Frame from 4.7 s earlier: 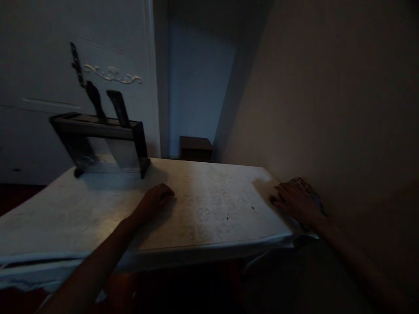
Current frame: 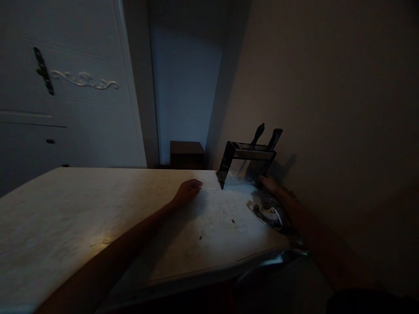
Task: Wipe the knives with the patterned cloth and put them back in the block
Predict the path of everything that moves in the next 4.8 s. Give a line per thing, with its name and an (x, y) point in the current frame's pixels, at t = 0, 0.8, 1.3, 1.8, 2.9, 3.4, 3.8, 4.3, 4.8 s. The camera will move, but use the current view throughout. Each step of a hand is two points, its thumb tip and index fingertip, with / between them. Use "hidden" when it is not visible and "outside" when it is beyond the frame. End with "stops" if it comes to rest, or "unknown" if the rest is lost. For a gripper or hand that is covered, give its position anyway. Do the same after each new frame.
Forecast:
left hand: (200, 189)/(202, 187) (142, 194)/(147, 196) (147, 199)/(151, 202) stops
right hand: (257, 177)/(254, 177) (192, 178)/(199, 184) (173, 200)/(182, 207) stops

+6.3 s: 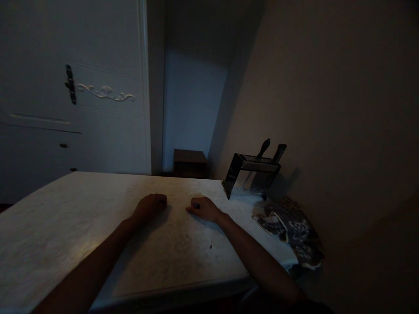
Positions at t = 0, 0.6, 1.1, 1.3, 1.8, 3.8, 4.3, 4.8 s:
black and steel knife block with knives: (251, 177) (251, 177) (251, 177) (251, 177) (251, 177) (250, 175) (227, 174) (179, 177)
right hand: (187, 209)/(195, 211) (188, 209)/(195, 210) (188, 209)/(195, 211) (188, 209)/(196, 211) (187, 210)/(194, 210) (274, 171)/(267, 173) (250, 171)/(244, 174) (207, 171)/(203, 175)

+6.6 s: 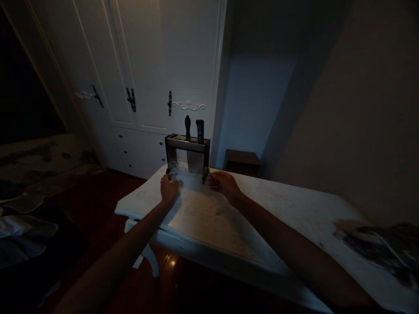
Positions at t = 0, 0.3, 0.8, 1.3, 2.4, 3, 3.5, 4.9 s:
brown patterned cloth: (386, 249) (386, 249) (386, 249) (386, 249) (386, 249) (386, 249) (386, 249) (400, 249)
right hand: (211, 175)/(211, 176) (235, 207)/(233, 208) (273, 216)/(269, 214) (268, 220)/(265, 217) (267, 220)/(263, 218) (267, 221)/(263, 219) (268, 220)/(264, 218) (388, 236)/(384, 235)

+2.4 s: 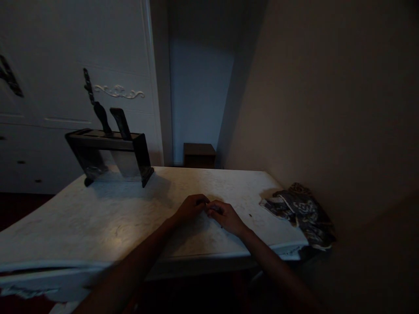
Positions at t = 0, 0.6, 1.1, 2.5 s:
brown patterned cloth: (301, 212) (301, 212) (301, 212) (293, 204)
right hand: (208, 212)/(205, 210) (209, 212)/(206, 211) (209, 211)/(207, 210) (288, 196)/(286, 197)

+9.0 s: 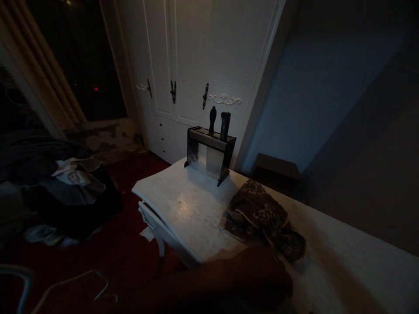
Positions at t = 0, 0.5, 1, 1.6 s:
brown patterned cloth: (263, 220) (255, 213) (261, 210) (259, 211)
left hand: (283, 299)/(286, 295) (274, 278)/(273, 278) (228, 187)/(234, 192) (228, 129)/(221, 124)

